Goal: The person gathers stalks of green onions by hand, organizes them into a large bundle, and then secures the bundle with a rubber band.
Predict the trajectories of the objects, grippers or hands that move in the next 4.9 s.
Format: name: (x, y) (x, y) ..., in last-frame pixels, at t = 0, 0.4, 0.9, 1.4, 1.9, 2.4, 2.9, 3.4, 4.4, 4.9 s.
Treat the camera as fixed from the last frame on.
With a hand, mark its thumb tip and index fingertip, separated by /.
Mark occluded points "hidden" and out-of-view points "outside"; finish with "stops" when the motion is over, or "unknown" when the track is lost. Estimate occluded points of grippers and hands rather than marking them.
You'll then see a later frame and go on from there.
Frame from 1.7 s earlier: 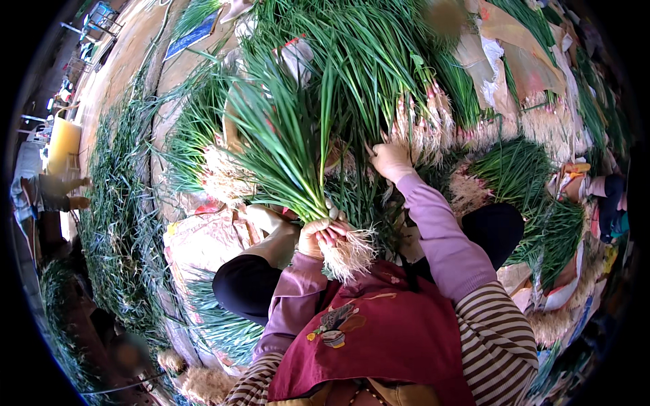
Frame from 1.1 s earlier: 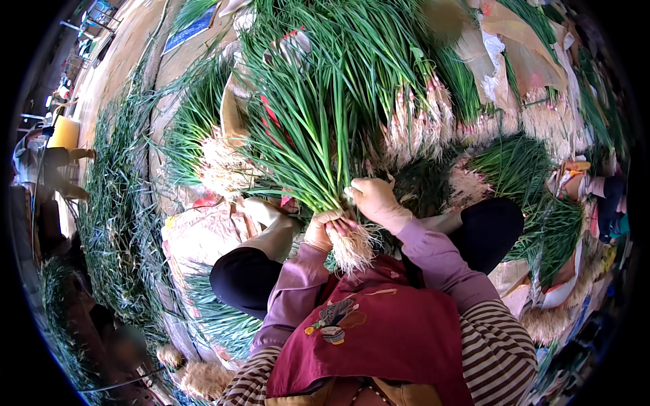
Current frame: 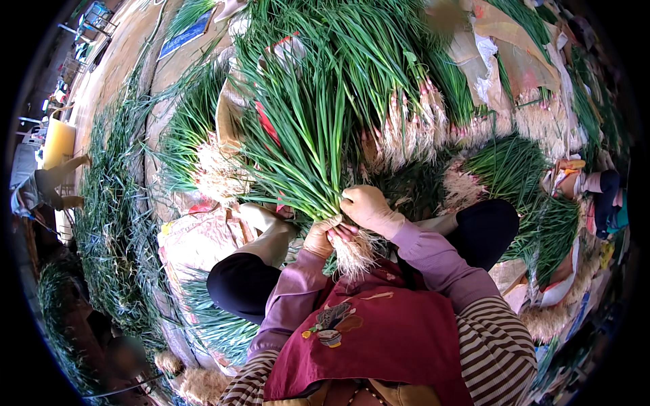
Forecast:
large bundle of green onions: (310, 167) (286, 172) (305, 167) (310, 165) (278, 167) (295, 163) (309, 168) stops
left hand: (338, 216)/(347, 220) (319, 222)/(328, 213) (333, 215)/(344, 213) (332, 214)/(342, 220) (308, 224)/(316, 209) (332, 208)/(339, 197) (341, 208)/(351, 216) (336, 212)/(346, 219) (336, 215)/(348, 216) (342, 218)/(349, 225)
right hand: (345, 201)/(350, 202) (366, 168)/(374, 167) (352, 184)/(352, 185) (347, 182)/(347, 185) (539, 200)/(540, 197) (363, 117)/(374, 122) (348, 190)/(356, 188) (348, 183)/(346, 184) (395, 204)/(395, 197) (353, 191)/(356, 195)

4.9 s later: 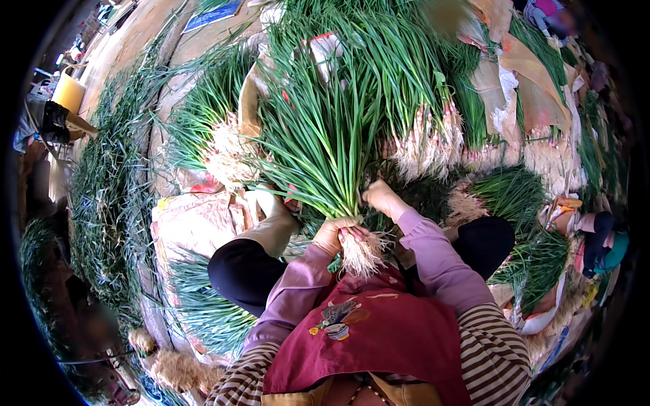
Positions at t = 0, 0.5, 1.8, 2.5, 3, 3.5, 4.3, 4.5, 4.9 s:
large bundle of green onions: (329, 171) (316, 168) (325, 164) (321, 160) (330, 165) (327, 165) (329, 163) (330, 161) (317, 161)
left hand: (354, 219)/(360, 227) (341, 220)/(348, 220) (345, 214)/(354, 221) (346, 208)/(354, 197) (351, 211)/(360, 216) (345, 212)/(353, 221) (349, 211)/(360, 207) (349, 211)/(359, 214) (343, 215)/(349, 198)
right hand: (365, 195)/(368, 200) (398, 222)/(401, 215) (356, 184)/(355, 191) (403, 155)/(406, 153) (365, 189)/(362, 191) (364, 183)/(358, 183) (376, 207)/(380, 208) (371, 189)/(375, 192) (393, 201)/(399, 201)

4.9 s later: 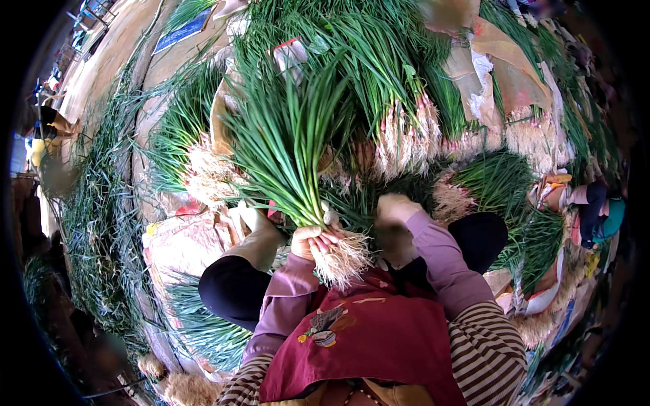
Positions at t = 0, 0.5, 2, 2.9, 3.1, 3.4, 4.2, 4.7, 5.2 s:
large bundle of green onions: (291, 173) (293, 175) (293, 173) (318, 169) (315, 172) (307, 177) (291, 196) (206, 303) (153, 367)
left hand: (323, 224)/(328, 206) (327, 216)/(338, 203) (324, 223)/(331, 211) (332, 219)/(341, 225) (330, 220)/(340, 226) (333, 220)/(343, 226) (321, 220)/(331, 216) (227, 292)/(234, 266) (195, 343)/(192, 322)
right hand: (376, 203)/(382, 202) (359, 208)/(362, 205) (362, 175)/(366, 175) (363, 188)/(357, 196) (351, 193)/(344, 200) (365, 200)/(371, 197) (527, 207)/(524, 202) (317, 302)/(280, 251) (253, 209)/(255, 204)

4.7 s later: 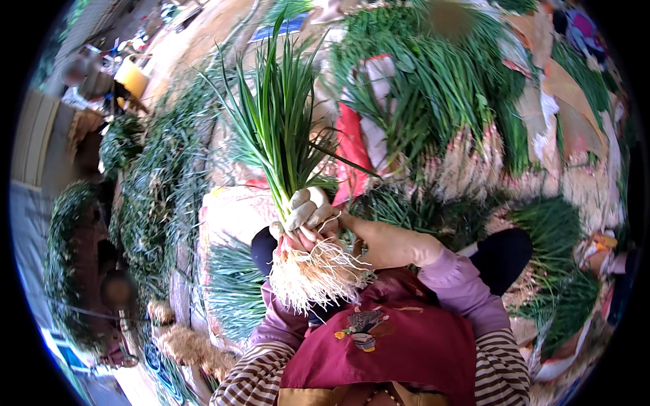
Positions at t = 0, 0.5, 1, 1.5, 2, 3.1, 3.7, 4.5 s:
large bundle of green onions: (287, 178) (183, 252) (152, 275) (149, 314) (224, 304) (238, 276) stops
small bunch of green onions: hidden hidden hidden hidden hidden hidden (406, 144) (411, 177)
left hand: (280, 237)/(295, 215) (230, 272)/(237, 252) (195, 288)/(200, 267) (195, 298)/(199, 290) (280, 271)/(284, 272) (295, 288)/(280, 279) (229, 203)/(222, 189) (395, 231)/(395, 231)
right hand: (354, 270)/(337, 219) (320, 190)/(323, 187) (265, 178)/(259, 173) (474, 161)/(475, 155) (468, 185)/(472, 181) (386, 210)/(395, 180) (405, 163)/(402, 172) (402, 203)/(402, 212)

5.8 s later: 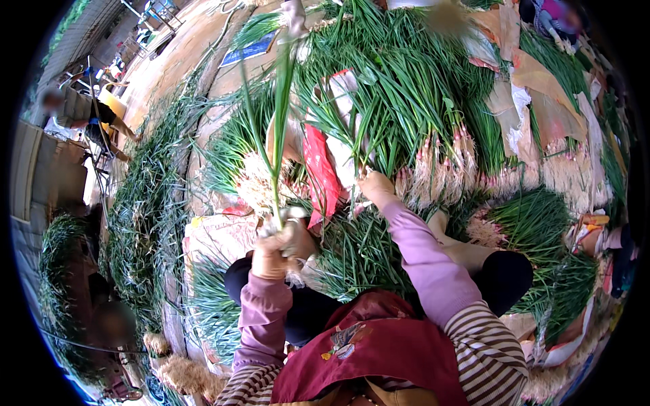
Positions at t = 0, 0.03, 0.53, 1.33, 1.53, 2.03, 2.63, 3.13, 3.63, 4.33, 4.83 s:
small bunch of green onions: (276, 178) (279, 175) (340, 195) (351, 204) (353, 204) (288, 193) (281, 194) (301, 195) (324, 203) (323, 208) (306, 202)
left hand: (286, 229)/(296, 213) (299, 223)/(308, 210) (360, 229)/(362, 232) (360, 238)/(362, 245) (360, 239)/(367, 245) (301, 227)/(314, 229) (308, 213)/(319, 212) (328, 215)/(330, 210) (348, 226)/(350, 229) (347, 234)/(347, 233) (330, 225)/(332, 222)
right hand: (361, 179)/(368, 184) (361, 178)/(367, 183) (364, 214)/(362, 218) (374, 270)/(379, 262) (352, 232)/(351, 215) (382, 253)/(387, 244) (375, 148)/(373, 150) (370, 168)/(376, 167) (351, 208)/(355, 212) (355, 209)/(354, 223) (357, 209)/(362, 213)

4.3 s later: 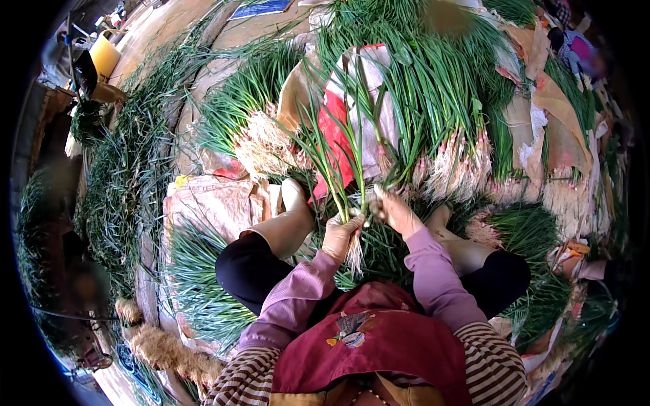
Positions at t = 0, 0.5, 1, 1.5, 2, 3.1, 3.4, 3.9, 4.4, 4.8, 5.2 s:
small bunch of green onions: (340, 185) (322, 176) (336, 182) (342, 192) (346, 200) (360, 201) (358, 200) (291, 178) (318, 179) (351, 184) (355, 185)
left hand: (362, 217)/(362, 215) (346, 205)/(347, 201) (354, 205)/(356, 203) (360, 222)/(361, 223) (359, 231)/(362, 234) (374, 237)/(371, 240) (369, 235)/(366, 236) (315, 215)/(317, 211) (347, 208)/(351, 216) (373, 208)/(374, 214) (373, 215)/(372, 213)
right hand: (372, 191)/(368, 206) (372, 191)/(376, 196) (364, 219)/(361, 226) (365, 217)/(362, 222) (365, 207)/(362, 211) (384, 201)/(383, 210) (376, 227)/(376, 230) (399, 179)/(401, 177) (425, 177)/(430, 166) (394, 214)/(394, 213) (375, 228)/(370, 196)

